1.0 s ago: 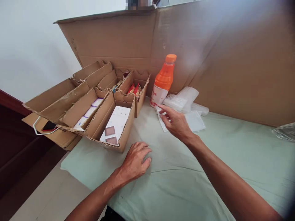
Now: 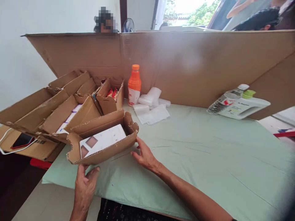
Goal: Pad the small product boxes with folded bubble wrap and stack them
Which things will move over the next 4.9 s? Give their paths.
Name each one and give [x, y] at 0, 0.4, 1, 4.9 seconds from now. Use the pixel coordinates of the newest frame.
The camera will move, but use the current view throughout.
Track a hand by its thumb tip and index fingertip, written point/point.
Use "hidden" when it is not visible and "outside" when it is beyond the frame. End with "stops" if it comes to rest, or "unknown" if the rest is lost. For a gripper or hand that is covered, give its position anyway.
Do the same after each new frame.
cardboard box with white product carton: [102, 140] [158, 133] [136, 123] [145, 104]
long bubble wrap strip: [156, 114] [156, 114] [162, 112] [213, 146]
left hand: [98, 164]/[92, 157] [138, 149]/[135, 141] [131, 141]/[123, 132] outside
right hand: [132, 153]/[131, 135] [172, 159]/[175, 145] [170, 113]/[171, 114] [193, 156]/[190, 148]

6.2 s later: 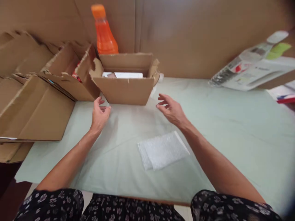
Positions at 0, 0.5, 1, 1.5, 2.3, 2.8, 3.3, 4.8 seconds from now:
cardboard box with white product carton: [125, 80] [125, 80] [125, 80] [125, 80] [125, 80] [125, 80] [125, 80] [133, 133]
long bubble wrap strip: [163, 150] [159, 153] [136, 158] [138, 147] [137, 144] [136, 152] [138, 155] [234, 174]
left hand: [111, 110]/[105, 101] [140, 153]/[141, 155] [117, 189]/[106, 163] [113, 192]/[109, 162] [125, 169]/[132, 167] [127, 173]/[130, 162] [125, 163]/[125, 151] [121, 160]/[130, 162]
right hand: [158, 108]/[156, 100] [165, 153]/[163, 153] [179, 116]/[177, 113] [140, 178]/[132, 173] [143, 168]/[135, 162] [141, 175]/[136, 167] [140, 169]/[137, 161] [253, 182]/[255, 152]

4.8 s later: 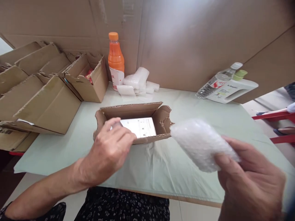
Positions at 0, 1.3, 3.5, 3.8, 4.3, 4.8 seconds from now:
cardboard box with white product carton: [135, 125] [239, 104] stops
long bubble wrap strip: [203, 144] [161, 131] hidden hidden hidden hidden
left hand: [127, 137]/[134, 140] [94, 158]/[83, 141] [161, 153]/[164, 145] [158, 147]/[160, 139] [95, 70]/[92, 72] unknown
right hand: [211, 145]/[213, 129] [188, 141]/[188, 132] [237, 135]/[246, 133] [184, 151]/[184, 141] [156, 169]/[152, 156] [155, 164]/[152, 152]

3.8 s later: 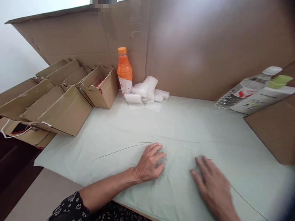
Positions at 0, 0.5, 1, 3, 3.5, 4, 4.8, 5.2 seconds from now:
cardboard box with red snack packets: [100, 87] [103, 86] hidden [119, 143] [106, 140] [113, 137] [134, 107] [134, 107]
short bubble wrap sheet: hidden hidden hidden [188, 127] [206, 154] [206, 154] [206, 154] [195, 151]
bubble wrap sheet: hidden hidden hidden [165, 126] [169, 130] [176, 120] stops
small rolled bubble wrap piece: [133, 98] [133, 98] [133, 98] [133, 98] [133, 98] [142, 109] hidden hidden
left hand: [162, 162]/[165, 153] [104, 80]/[102, 82] unknown
right hand: [195, 172]/[196, 159] [157, 188]/[154, 172] [156, 182]/[154, 167] [202, 139]/[198, 139] [162, 143]/[157, 143] [147, 120]/[141, 117] [172, 130]/[169, 124] [196, 175]/[190, 170]

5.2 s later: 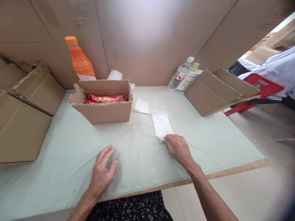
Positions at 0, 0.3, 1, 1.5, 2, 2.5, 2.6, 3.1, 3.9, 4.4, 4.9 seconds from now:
short bubble wrap sheet: [162, 126] [125, 166] [117, 177] [117, 177] [115, 163] [142, 179] [146, 165] [150, 157] [147, 144] [146, 143] [143, 141]
bubble wrap sheet: [145, 107] [145, 107] [146, 132] [149, 139] [140, 121] [140, 121] [140, 121] [140, 121] [142, 123] [143, 125] [142, 127]
left hand: [114, 160]/[114, 151] [124, 162]/[120, 148] [130, 145]/[119, 119] [139, 160]/[135, 156] [104, 157]/[102, 157] [130, 154]/[128, 156] [135, 147]/[133, 149] [138, 146]/[136, 148] [135, 140]/[136, 129] [142, 151]/[142, 136] [139, 145]/[139, 135]
right hand: [166, 142]/[162, 141] [142, 166]/[138, 159] [161, 137]/[156, 143] [160, 107]/[156, 108] [135, 175]/[127, 171] [159, 177]/[152, 178] [161, 170]/[154, 170] [161, 170]/[154, 171] [156, 147]/[152, 139] [151, 147]/[146, 148] [149, 150]/[144, 147]

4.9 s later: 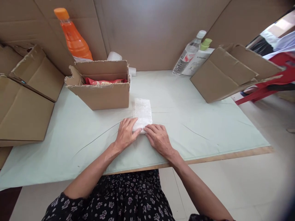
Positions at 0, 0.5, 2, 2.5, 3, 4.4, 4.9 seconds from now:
cardboard box with red snack packets: [101, 85] [101, 85] [110, 111] [100, 112] [113, 111] hidden [272, 115]
short bubble wrap sheet: [142, 125] [142, 132] hidden [118, 123] [125, 119] hidden hidden
bubble wrap sheet: [142, 112] [143, 125] hidden [119, 123] [125, 119] hidden hidden
left hand: [138, 129]/[139, 120] [133, 131]/[134, 122] [87, 130]/[96, 128] [87, 134]/[92, 129] [89, 132]/[83, 122] [131, 135]/[132, 129] [129, 135]/[132, 132]
right hand: [148, 134]/[143, 131] [147, 141]/[143, 135] unknown

